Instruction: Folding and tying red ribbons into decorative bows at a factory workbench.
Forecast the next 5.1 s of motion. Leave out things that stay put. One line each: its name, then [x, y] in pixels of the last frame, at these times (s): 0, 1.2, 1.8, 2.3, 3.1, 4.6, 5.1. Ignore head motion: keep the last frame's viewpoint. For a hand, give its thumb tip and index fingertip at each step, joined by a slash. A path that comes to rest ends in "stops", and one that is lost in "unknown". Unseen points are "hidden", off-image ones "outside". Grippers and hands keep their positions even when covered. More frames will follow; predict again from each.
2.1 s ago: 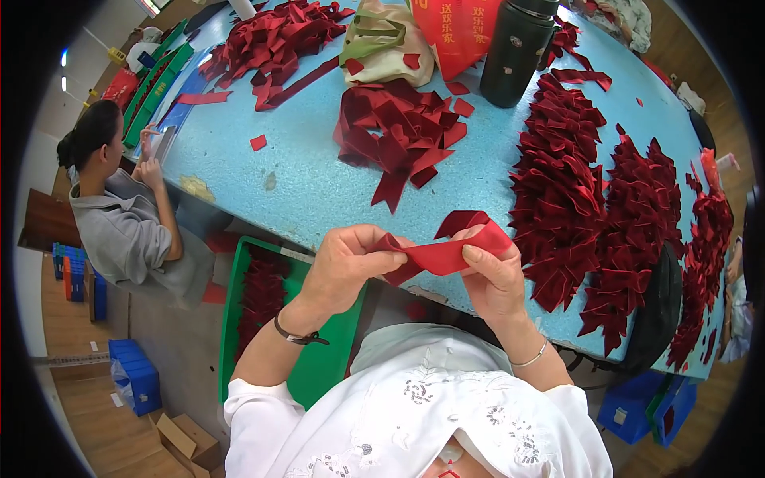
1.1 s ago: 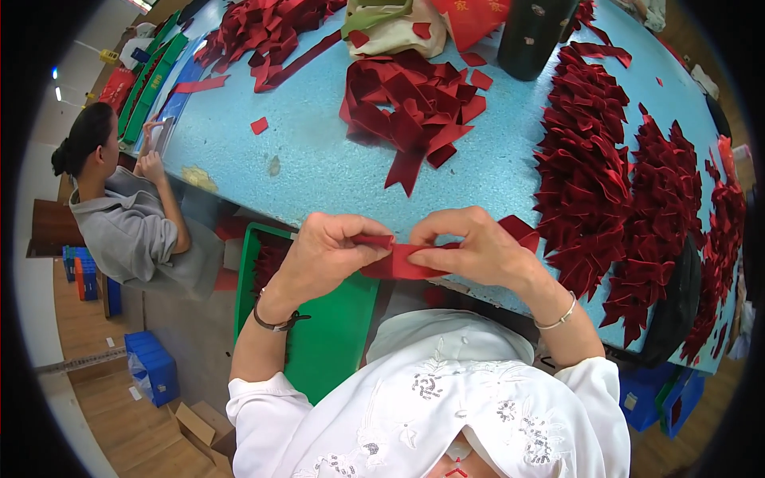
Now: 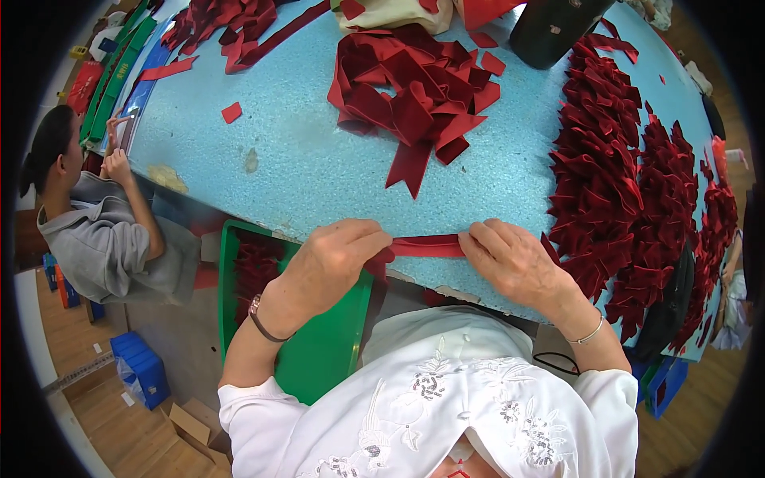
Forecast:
red velvet ribbon: [427, 246] [457, 249] [460, 256] [456, 254] [463, 258] [458, 257] [412, 252]
right hand: [483, 256]/[471, 236] [539, 276]/[531, 256] [536, 267]/[540, 254] [528, 278]/[522, 263] [520, 255]/[520, 244] [515, 251]/[510, 243] [424, 241]/[422, 229]

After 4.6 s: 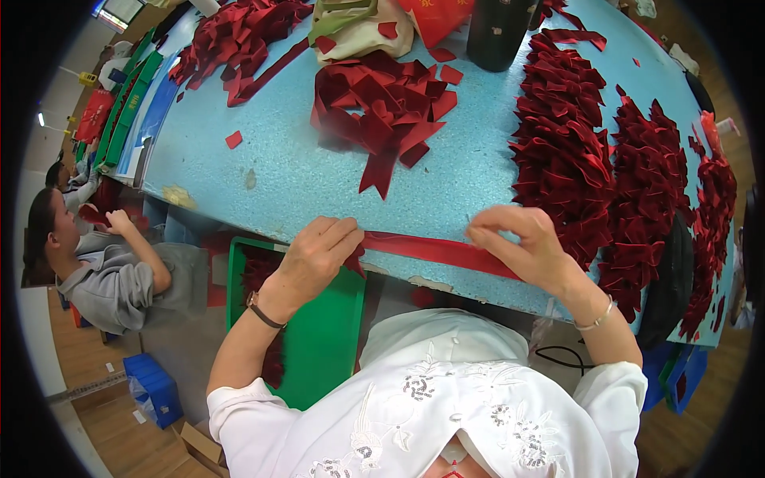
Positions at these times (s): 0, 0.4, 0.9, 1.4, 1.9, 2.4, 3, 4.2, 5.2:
red velvet ribbon: [430, 250] [386, 246] [386, 255] [388, 260] [397, 269] [412, 260] [419, 267] [445, 222] [475, 195]
left hand: [344, 250]/[358, 233] [342, 249]/[353, 234] [333, 260]/[342, 238] [332, 262]/[346, 239] [371, 261]/[377, 235] [401, 264]/[404, 240] [403, 271]/[421, 257] [446, 221]/[448, 209] [464, 179]/[470, 172]
right hand: [479, 236]/[474, 230] [397, 237]/[393, 225] [387, 245]/[383, 231] [389, 255]/[390, 259] [414, 262]/[416, 260] [438, 252]/[442, 243] [450, 254]/[456, 247] [458, 240]/[459, 232] [469, 246]/[471, 221]

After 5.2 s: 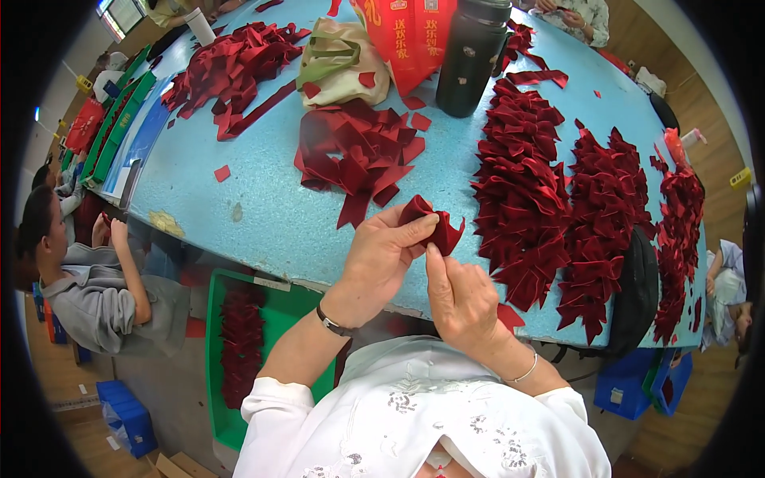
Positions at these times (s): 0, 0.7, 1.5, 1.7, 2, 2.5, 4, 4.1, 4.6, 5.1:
red velvet ribbon: [438, 229] [500, 277] [435, 335] [421, 342] [432, 341] [443, 337] [423, 279] [422, 269] [418, 268] [416, 263]
left hand: [428, 216]/[433, 209] [506, 277]/[521, 242] [421, 345]/[439, 301] [395, 350]/[403, 307] [399, 344]/[411, 302] [424, 351]/[424, 313] [424, 286]/[392, 237] [426, 276]/[395, 234] [426, 283]/[399, 234] [418, 268]/[397, 242]
right hand: [434, 274]/[434, 251] [496, 242]/[460, 223] [453, 319]/[453, 304] [451, 325]/[457, 315] [456, 316]/[456, 309] [445, 307]/[441, 301] [444, 291]/[442, 288] [440, 286]/[439, 284] [440, 269]/[438, 263] [436, 274]/[437, 263]

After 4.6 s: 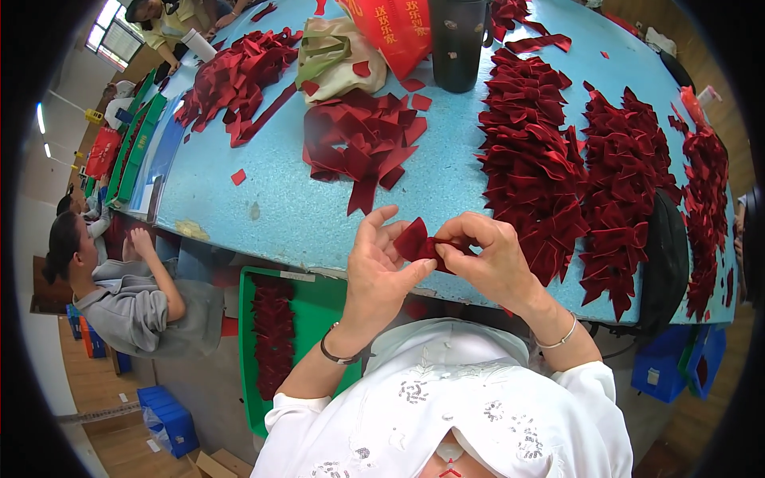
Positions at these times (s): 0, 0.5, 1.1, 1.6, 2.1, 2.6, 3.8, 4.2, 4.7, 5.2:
red velvet ribbon: [423, 246] [421, 241] [426, 233] [430, 226] [443, 238] [450, 233] [451, 231] [448, 225] [447, 228] [444, 230]
left hand: [432, 260]/[403, 214] [425, 246]/[402, 221] [418, 238]/[412, 210] [417, 232]/[406, 206] [429, 231]/[416, 203] [441, 225]/[424, 202] [439, 224]/[432, 212] [438, 217]/[430, 205] [430, 218]/[428, 213] [445, 229]/[442, 221]
right hand: [447, 246]/[444, 239] [442, 250]/[441, 239] [437, 255]/[435, 244] [438, 261]/[435, 250] [464, 248]/[477, 227] [460, 247]/[475, 239] [460, 230]/[467, 226] [457, 227]/[461, 226] [462, 228]/[466, 228] [461, 229]/[463, 234]

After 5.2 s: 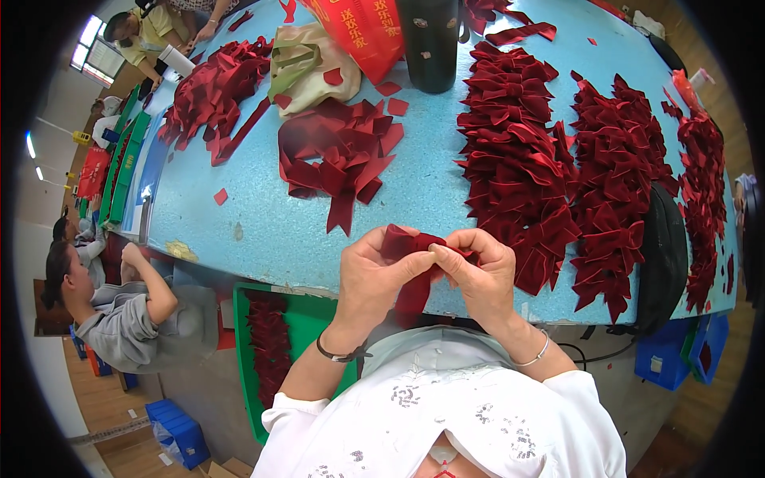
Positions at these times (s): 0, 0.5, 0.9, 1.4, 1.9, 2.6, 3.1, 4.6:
red velvet ribbon: [422, 247] [428, 249] [431, 244] [442, 233] [451, 232] [434, 253] [432, 256] [446, 267]
left hand: [422, 247]/[419, 237] [416, 240]/[414, 237] [415, 245]/[414, 236] [441, 281]/[429, 259] [429, 298]/[430, 281] [428, 265]/[419, 233] [423, 262]/[414, 236] [433, 288]/[440, 268]
right hand: [440, 246]/[443, 250] [446, 245]/[443, 246] [447, 242]/[450, 234] [456, 231]/[459, 222] [467, 228]/[469, 220] [448, 251]/[451, 245] [453, 246]/[446, 244] [453, 262]/[449, 258]

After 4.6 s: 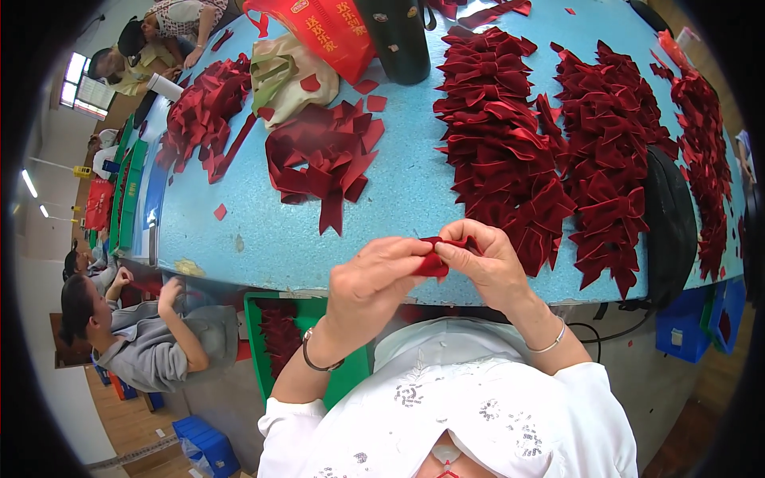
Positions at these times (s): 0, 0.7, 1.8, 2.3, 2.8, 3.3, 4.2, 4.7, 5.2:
red velvet ribbon: [434, 256] [413, 247] [415, 244] [413, 245] [408, 240] [409, 240] [409, 227] stops
left hand: [421, 277]/[426, 256] [378, 254]/[386, 233] [414, 255]/[413, 239] [409, 251]/[407, 237] [372, 234]/[380, 221] [390, 242]/[389, 219] [394, 236]/[388, 218] [409, 241]/[397, 225] [418, 240]/[397, 212]
right hand: [441, 250]/[439, 246] [434, 255]/[439, 242] [421, 258]/[426, 240] [424, 251]/[422, 233] [432, 245]/[430, 230] [428, 248]/[427, 231] [424, 237]/[425, 220] [426, 237]/[429, 217] [429, 244]/[435, 223]

